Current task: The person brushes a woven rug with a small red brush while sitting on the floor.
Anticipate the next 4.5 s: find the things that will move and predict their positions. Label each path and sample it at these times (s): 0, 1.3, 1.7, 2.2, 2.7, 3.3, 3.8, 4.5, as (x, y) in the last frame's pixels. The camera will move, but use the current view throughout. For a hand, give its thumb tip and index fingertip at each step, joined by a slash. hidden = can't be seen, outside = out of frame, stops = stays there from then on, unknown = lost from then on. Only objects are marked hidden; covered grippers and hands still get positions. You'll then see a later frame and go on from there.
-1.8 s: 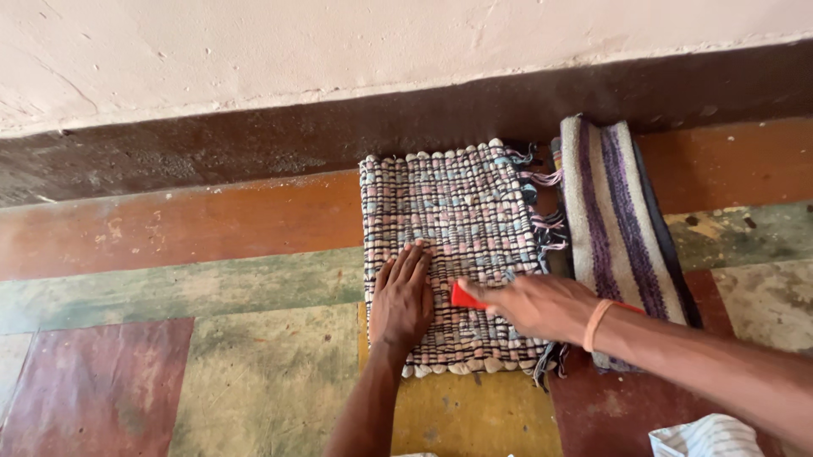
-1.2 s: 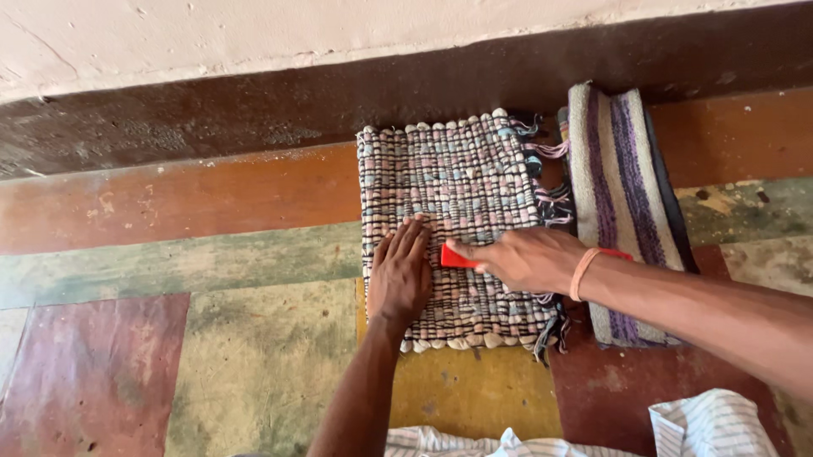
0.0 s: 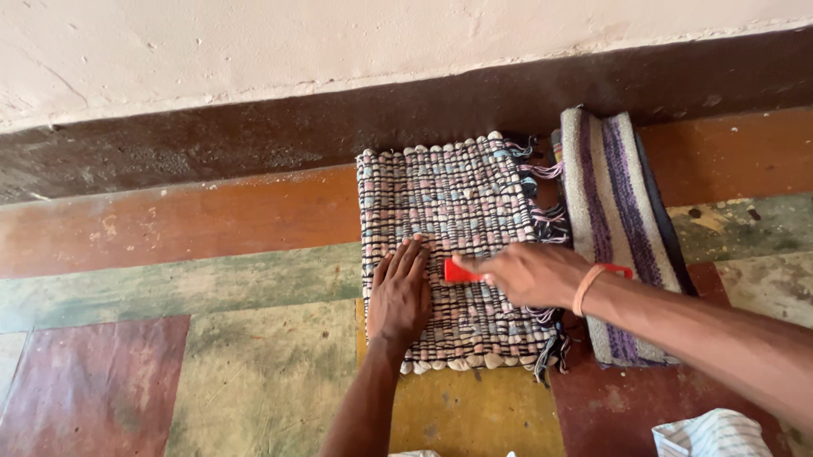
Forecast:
small red brush: (466, 273) (476, 293) (475, 264) (480, 271) (482, 289) (479, 281) (489, 318) (472, 275)
right hand: (494, 277)/(464, 257) (514, 293)/(498, 296) (507, 265)/(500, 269) (516, 271)/(520, 283) (514, 291)/(496, 288) (512, 282)/(497, 283) (525, 319)/(517, 321) (511, 280)/(489, 278)

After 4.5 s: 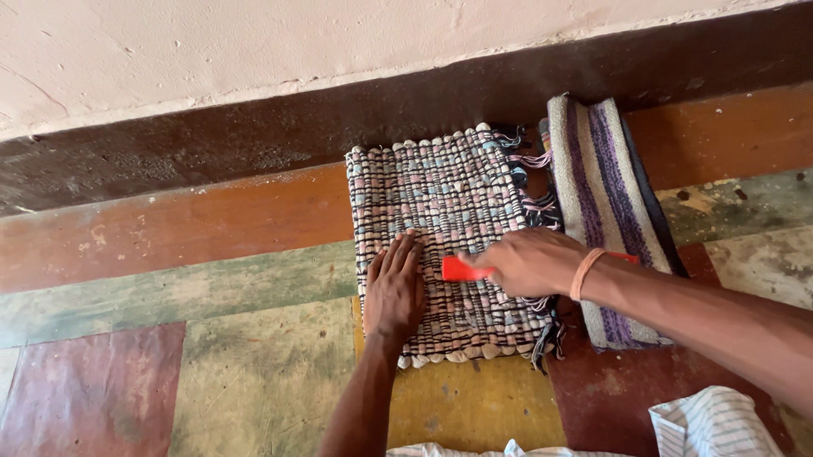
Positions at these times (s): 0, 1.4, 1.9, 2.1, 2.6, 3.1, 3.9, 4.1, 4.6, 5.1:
small red brush: (464, 269) (464, 302) (486, 268) (494, 304) (489, 297) (489, 273) (502, 310) (495, 276) (499, 307) (507, 315)
left hand: (418, 270)/(417, 238) (418, 272)/(418, 242) (426, 271)/(418, 240) (426, 270)/(419, 240) (431, 272)/(418, 240) (460, 281)/(451, 245) stops
right hand: (502, 272)/(480, 271) (509, 311)/(502, 318) (527, 280)/(509, 281) (541, 306)/(516, 307) (538, 301)/(511, 303) (541, 281)/(519, 283) (554, 310)/(521, 306) (538, 283)/(511, 278) (548, 304)/(515, 302) (551, 321)/(527, 313)

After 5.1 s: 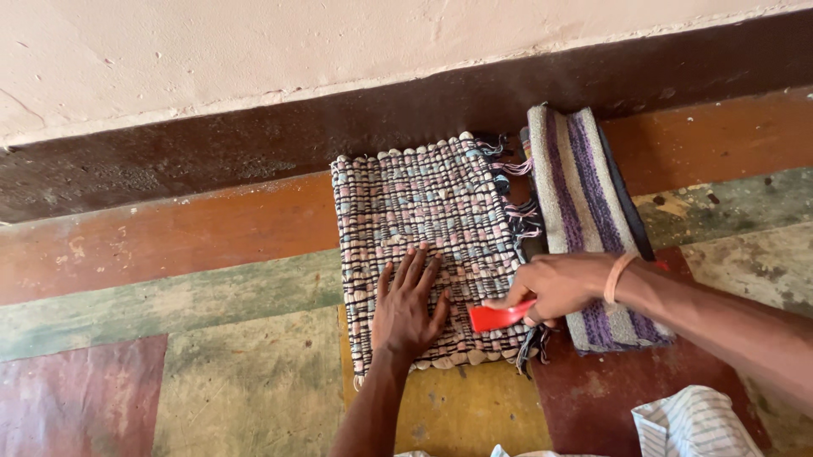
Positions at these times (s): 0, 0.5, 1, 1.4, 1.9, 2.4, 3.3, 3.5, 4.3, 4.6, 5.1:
small red brush: (493, 317) (493, 302) (487, 295) (483, 256) (498, 300) (498, 301) (488, 287) (492, 309) (473, 240) (479, 298) (466, 272)
right hand: (536, 322)/(512, 315) (534, 309)/(512, 303) (526, 304)/(486, 283) (525, 267)/(499, 264) (551, 305)/(510, 291) (544, 307)/(509, 292) (528, 298)/(496, 280) (540, 312)/(503, 301) (512, 259)/(487, 236) (522, 305)/(488, 289) (504, 286)/(480, 276)

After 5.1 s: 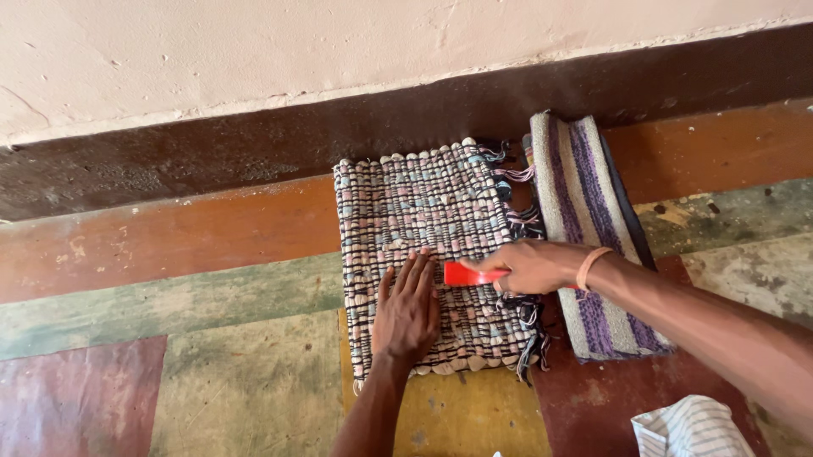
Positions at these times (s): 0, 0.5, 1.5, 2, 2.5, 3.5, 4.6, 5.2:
small red brush: (467, 275) (467, 259) (467, 251) (479, 307) (475, 305) (471, 279) (472, 288) (472, 279)
right hand: (506, 290)/(481, 280) (504, 276)/(470, 251) (502, 271)/(460, 234) (542, 309)/(492, 296) (537, 316)/(480, 294) (518, 297)/(474, 269) (520, 304)/(477, 284) (517, 290)/(478, 269)

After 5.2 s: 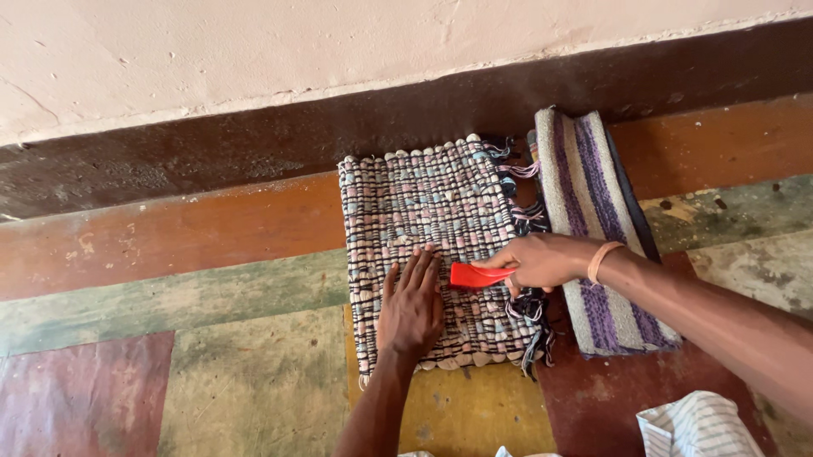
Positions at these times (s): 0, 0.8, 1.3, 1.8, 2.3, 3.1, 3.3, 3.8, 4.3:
small red brush: (475, 275) (471, 273) (468, 273) (465, 305) (470, 328) (464, 311) (454, 273) (451, 273) (460, 317)
left hand: (435, 291)/(433, 254) (432, 285)/(429, 253) (419, 281)/(423, 256) (418, 282)/(421, 257) (416, 287)/(421, 258) (416, 278)/(416, 277) (415, 278)/(417, 273) (414, 277)/(418, 273) (411, 270)/(418, 275)
right hand: (521, 287)/(482, 266) (514, 280)/(484, 272) (508, 284)/(473, 266) (504, 300)/(523, 303) (504, 327)/(485, 322) (512, 306)/(480, 305) (497, 281)/(502, 285) (496, 279)/(480, 278) (508, 310)/(492, 317)

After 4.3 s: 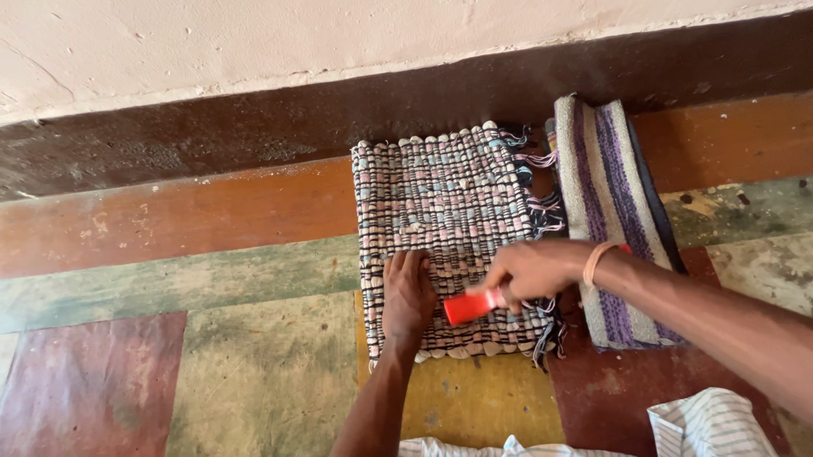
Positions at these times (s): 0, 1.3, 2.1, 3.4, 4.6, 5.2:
small red brush: (470, 306) (472, 279) (481, 329) (471, 277) (469, 307) (462, 293)
left hand: (422, 257)/(428, 263) (421, 265)/(427, 258) (423, 265)/(427, 261) (424, 268)/(426, 259) (424, 261)/(428, 263) (417, 275)/(427, 259)
right hand: (519, 300)/(503, 307) (514, 291)/(486, 271) (528, 328)/(495, 319) (511, 284)/(485, 271) (512, 307)/(496, 315) (504, 294)/(468, 281)

